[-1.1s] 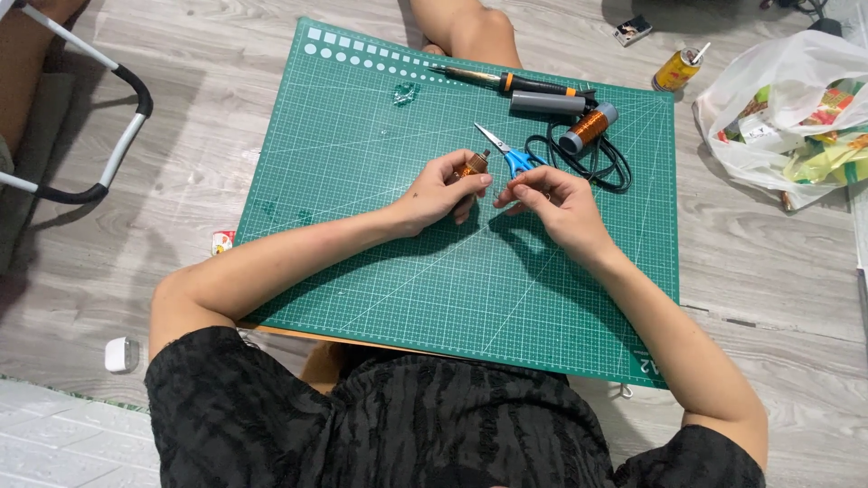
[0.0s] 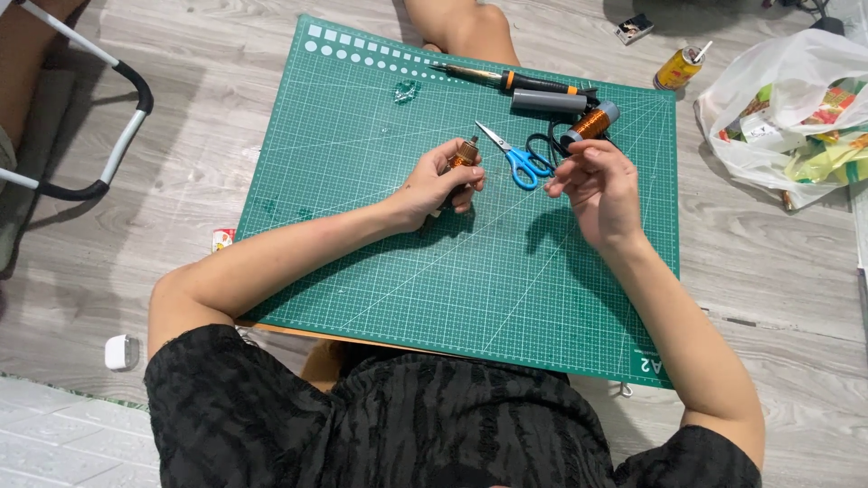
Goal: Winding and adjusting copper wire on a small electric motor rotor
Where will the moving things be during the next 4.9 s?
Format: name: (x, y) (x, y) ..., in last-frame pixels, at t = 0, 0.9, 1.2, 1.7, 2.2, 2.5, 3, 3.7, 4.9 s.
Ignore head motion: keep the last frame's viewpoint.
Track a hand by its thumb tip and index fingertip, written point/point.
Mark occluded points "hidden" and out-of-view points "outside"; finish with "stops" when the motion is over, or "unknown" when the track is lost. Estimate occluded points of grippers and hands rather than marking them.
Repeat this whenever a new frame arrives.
left hand: (480, 168)/(477, 160) (474, 155)/(468, 150) (480, 159)/(473, 153) (485, 168)/(475, 155) (486, 175)/(473, 154) (486, 178)/(472, 154) (489, 185)/(474, 156) (495, 192)/(479, 157) (493, 196)/(483, 159)
right hand: (592, 152)/(577, 149) (521, 206)/(514, 207) (524, 204)/(515, 208) (522, 206)/(512, 209) (518, 201)/(515, 201) (517, 190)/(518, 184) (514, 205)/(522, 185) (507, 195)/(524, 180) (585, 145)/(589, 143)

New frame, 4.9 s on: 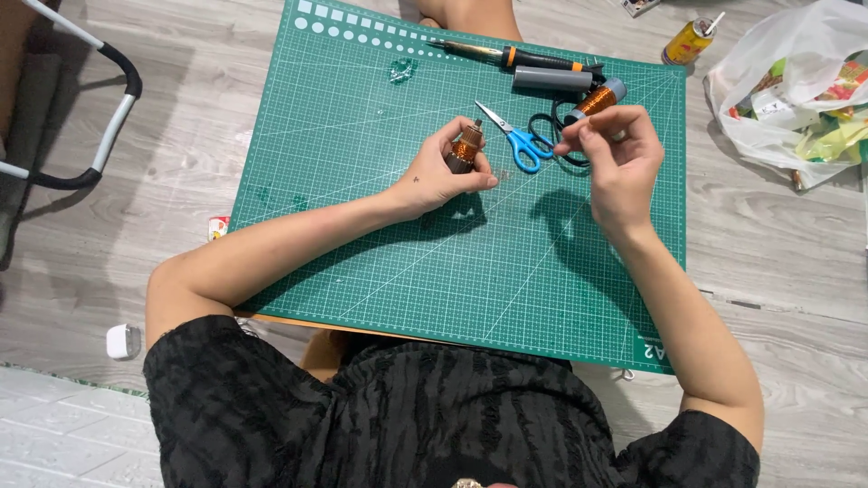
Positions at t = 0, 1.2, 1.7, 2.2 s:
right hand: (589, 125)/(593, 124) (527, 163)/(522, 177) (539, 158)/(536, 168) (627, 122)/(623, 125)

